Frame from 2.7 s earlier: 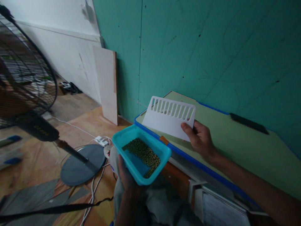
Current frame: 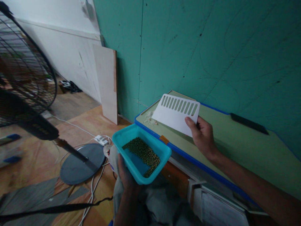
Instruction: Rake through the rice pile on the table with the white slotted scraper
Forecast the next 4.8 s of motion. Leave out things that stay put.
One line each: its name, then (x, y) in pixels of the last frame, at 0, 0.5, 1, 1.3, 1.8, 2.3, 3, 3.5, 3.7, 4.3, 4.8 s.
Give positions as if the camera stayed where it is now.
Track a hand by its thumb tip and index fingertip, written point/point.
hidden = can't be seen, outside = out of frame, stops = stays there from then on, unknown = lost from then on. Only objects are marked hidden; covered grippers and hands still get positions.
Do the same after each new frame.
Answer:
white slotted scraper: (176, 114) (174, 115) (173, 116) (175, 114) (172, 116) (171, 117) (171, 117) (178, 115) (180, 114) (180, 117) (181, 118)
right hand: (186, 119)/(185, 123) (185, 119)/(184, 124) (183, 120)/(181, 124) (185, 120)/(183, 124) (182, 121)/(181, 126) (182, 123)/(180, 126) (182, 124)/(180, 127) (188, 119)/(187, 124) (189, 119)/(188, 125) (189, 120)/(190, 125) (192, 121)/(193, 129)

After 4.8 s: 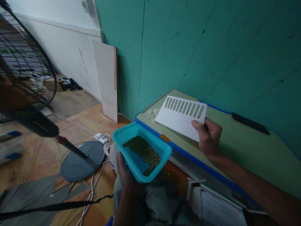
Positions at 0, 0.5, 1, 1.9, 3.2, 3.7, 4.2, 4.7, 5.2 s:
white slotted scraper: (182, 117) (190, 119) (188, 117) (182, 120) (181, 123) (180, 124) (180, 124) (188, 118) (162, 118)
left hand: (122, 150)/(128, 143) (123, 150)/(132, 144) (122, 151)/(130, 143) (122, 150)/(128, 144) (123, 151)/(129, 143) (122, 150)/(129, 143) (122, 151)/(129, 143) (123, 151)/(130, 142) (125, 149)/(135, 142)
right hand: (193, 121)/(194, 128) (201, 125)/(199, 129) (195, 129)/(195, 125) (192, 130)/(191, 126) (191, 133)/(189, 129) (191, 134)/(190, 130) (191, 135)/(189, 131) (195, 129)/(195, 126) (174, 132)/(172, 131)

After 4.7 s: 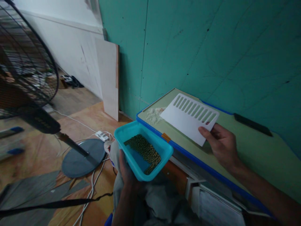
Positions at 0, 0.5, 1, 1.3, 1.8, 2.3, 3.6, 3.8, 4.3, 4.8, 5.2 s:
white slotted scraper: (190, 117) (164, 117) (173, 113) (184, 113) (194, 109) (189, 109) (182, 113) (181, 113) (179, 113) (177, 115) (181, 112)
right hand: (197, 129)/(197, 125) (175, 131)/(173, 130) (179, 123)/(178, 124) (190, 124)/(189, 125) (200, 116)/(198, 115) (197, 118)/(195, 117) (191, 122)/(189, 121) (191, 122)/(189, 123) (189, 123)/(188, 123) (187, 126)/(185, 125) (190, 123)/(188, 122)

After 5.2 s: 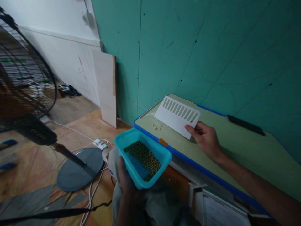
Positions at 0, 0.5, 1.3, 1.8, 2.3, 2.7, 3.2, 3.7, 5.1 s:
white slotted scraper: (177, 117) (172, 121) (166, 128) (168, 126) (205, 115) (204, 114) (219, 113) (231, 114) (202, 107)
left hand: (123, 155)/(125, 150) (123, 155)/(128, 149) (125, 154)/(131, 149) (125, 155)/(130, 150) (125, 154)/(131, 148) (124, 155)/(127, 149) (125, 154)/(133, 150) (125, 155)/(131, 150) (130, 154)/(135, 150)
right hand: (185, 127)/(184, 126) (183, 132)/(181, 131) (177, 141)/(174, 140) (179, 137)/(177, 138) (212, 122)/(216, 120) (210, 122)/(214, 122) (223, 120)/(230, 120) (231, 122)/(239, 120) (204, 114)/(210, 112)

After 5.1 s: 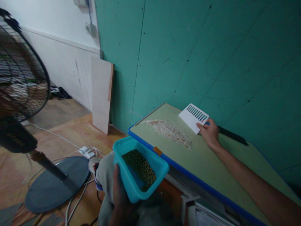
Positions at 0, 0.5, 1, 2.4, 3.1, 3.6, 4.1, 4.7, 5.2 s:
white slotted scraper: (194, 117) (185, 111) (178, 105) (177, 111) (200, 122) (189, 125) (193, 123) (188, 124) (188, 125)
teal plastic container of green beans: (140, 168) (141, 170) (142, 169) (142, 168) (141, 168) (140, 167) (138, 168) (142, 169) (147, 174)
left hand: (123, 164)/(128, 159) (122, 164)/(124, 159) (122, 164)/(125, 159) (121, 164)/(128, 159) (121, 164)/(126, 159) (121, 163)/(126, 159) (120, 162)/(123, 157) (125, 167)/(130, 160) (130, 169)/(138, 161)

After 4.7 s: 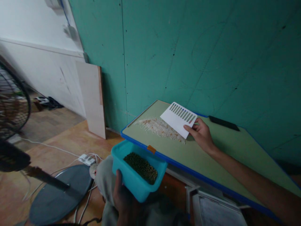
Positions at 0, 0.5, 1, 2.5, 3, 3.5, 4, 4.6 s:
white slotted scraper: (179, 119) (179, 120) (178, 121) (172, 120) (169, 122) (168, 127) stops
teal plastic container of green beans: (139, 169) (144, 174) stops
left hand: (121, 170)/(126, 162) (127, 171)/(134, 162) (127, 170)/(134, 161) (127, 170)/(132, 161) stops
right hand: (183, 125)/(189, 123) (183, 126)/(188, 123) (180, 128)/(186, 125) (181, 129)/(185, 126) (180, 131)/(184, 128) (179, 133)/(183, 130) (178, 135)/(182, 132) (178, 137)/(181, 133)

